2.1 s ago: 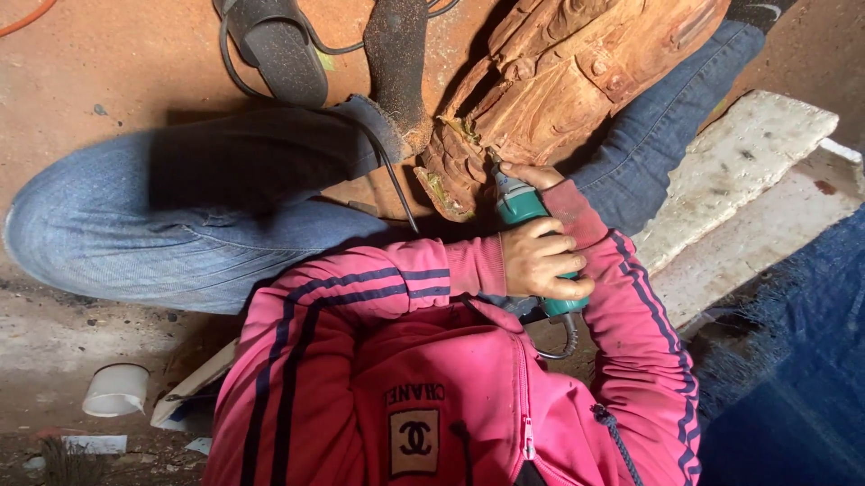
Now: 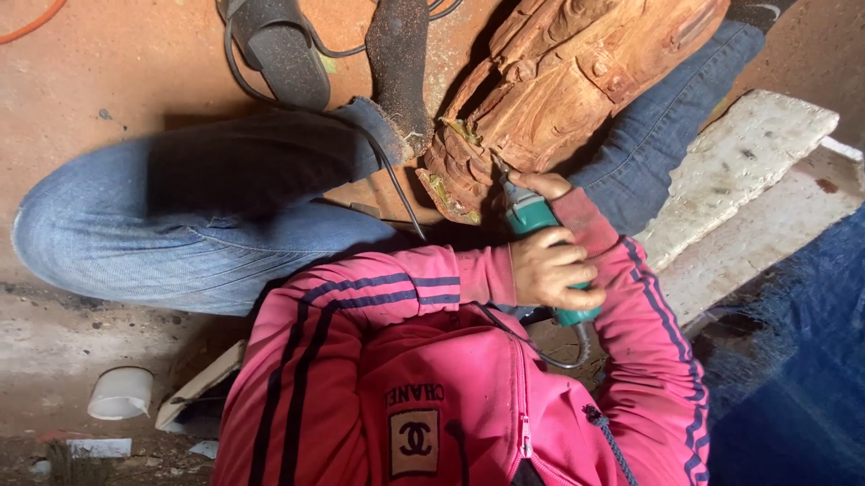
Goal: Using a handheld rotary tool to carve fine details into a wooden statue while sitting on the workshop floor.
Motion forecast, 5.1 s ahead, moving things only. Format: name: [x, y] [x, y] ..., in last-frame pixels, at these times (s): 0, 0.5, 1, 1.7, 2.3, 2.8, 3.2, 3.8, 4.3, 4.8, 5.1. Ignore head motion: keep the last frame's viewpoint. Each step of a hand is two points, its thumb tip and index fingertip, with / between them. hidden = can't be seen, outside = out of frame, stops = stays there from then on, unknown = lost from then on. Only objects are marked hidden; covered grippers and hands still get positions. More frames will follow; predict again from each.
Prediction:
teal handheld rotary tool: [547, 244] [545, 262] [441, 233] [430, 199] [419, 189] [411, 185] [406, 193] [400, 195] [412, 174] [413, 163] [412, 160]
left hand: [595, 290]/[602, 291] [549, 321]/[578, 320] [447, 248]/[452, 204] [440, 254]/[462, 168] [432, 244]/[456, 160] [411, 234]/[450, 156] [413, 246]/[439, 164] [411, 248]/[435, 166] [399, 219]/[442, 147] [402, 202]/[455, 145] [399, 201]/[457, 144]
right hand: [520, 186]/[520, 196] [558, 187]/[531, 204] [493, 180]/[462, 180] [480, 167]/[449, 159] [468, 158]/[436, 147] [463, 161]/[436, 149] [451, 158]/[426, 149] [446, 158]/[423, 149] [464, 157]/[438, 144] [461, 155]/[433, 139] [451, 150]/[426, 135]

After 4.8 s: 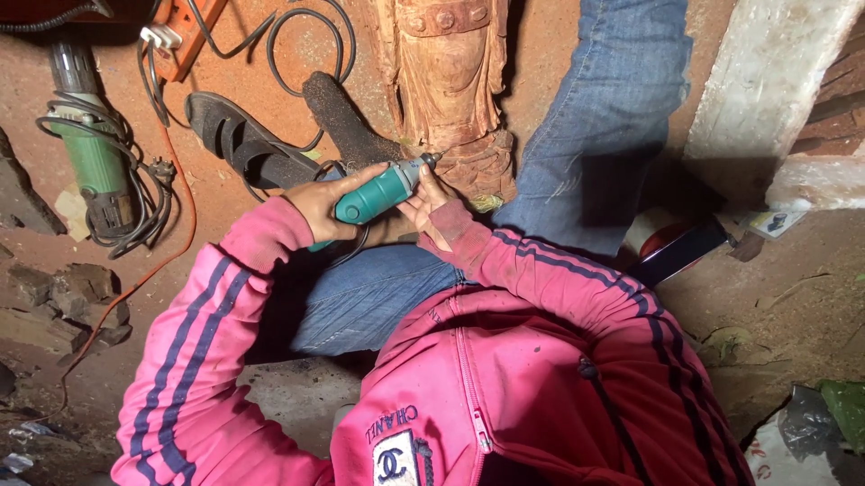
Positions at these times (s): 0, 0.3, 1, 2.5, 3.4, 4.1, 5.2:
teal handheld rotary tool: [373, 198] [380, 195] [394, 193] [402, 189] [392, 184] [382, 186] [370, 188]
left hand: [362, 238]/[383, 166] [363, 238]/[384, 165] [371, 240]/[399, 166] [393, 218]/[418, 154] [372, 218]/[399, 157] [364, 221]/[387, 158] [352, 225]/[380, 158]
right hand: [419, 162]/[407, 161] [423, 160]/[408, 159] [435, 162]/[417, 162] [435, 162]/[411, 169] [429, 151]/[408, 161] [418, 151]/[398, 163] [406, 157]/[387, 167]

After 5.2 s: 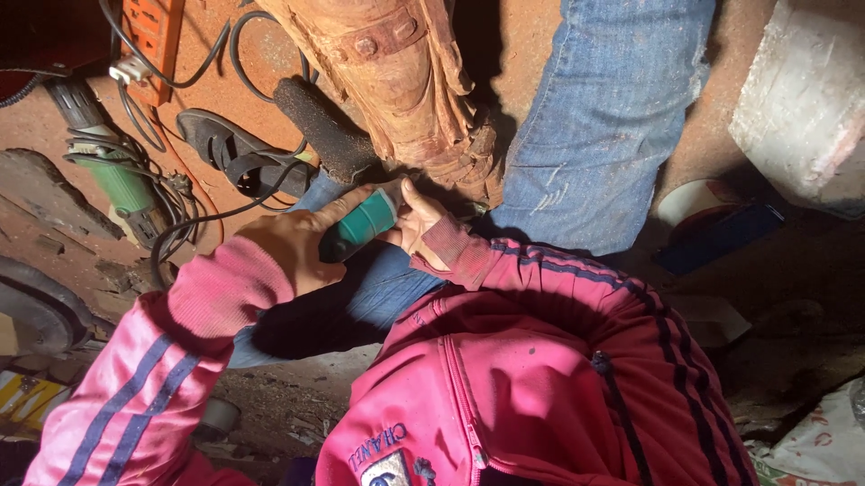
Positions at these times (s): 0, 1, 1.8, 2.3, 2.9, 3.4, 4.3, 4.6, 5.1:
teal handheld rotary tool: [361, 223] [388, 242] [388, 242] [389, 245] [396, 250] [396, 251] [396, 246] [397, 230] [403, 224]
left hand: [340, 276]/[365, 191] [399, 291]/[382, 204] [399, 292]/[383, 206] [401, 296]/[381, 210] [423, 291]/[380, 214] [423, 293]/[383, 215] [417, 295]/[388, 207] [404, 289]/[396, 194] [406, 279]/[401, 188]
right hand: [400, 175]/[382, 187] [411, 172]/[406, 198] [411, 177]/[412, 203] [416, 199]/[411, 189] [395, 178]/[398, 202] [402, 178]/[405, 206] [422, 173]/[420, 195] [430, 164]/[430, 199] [439, 161]/[433, 187]

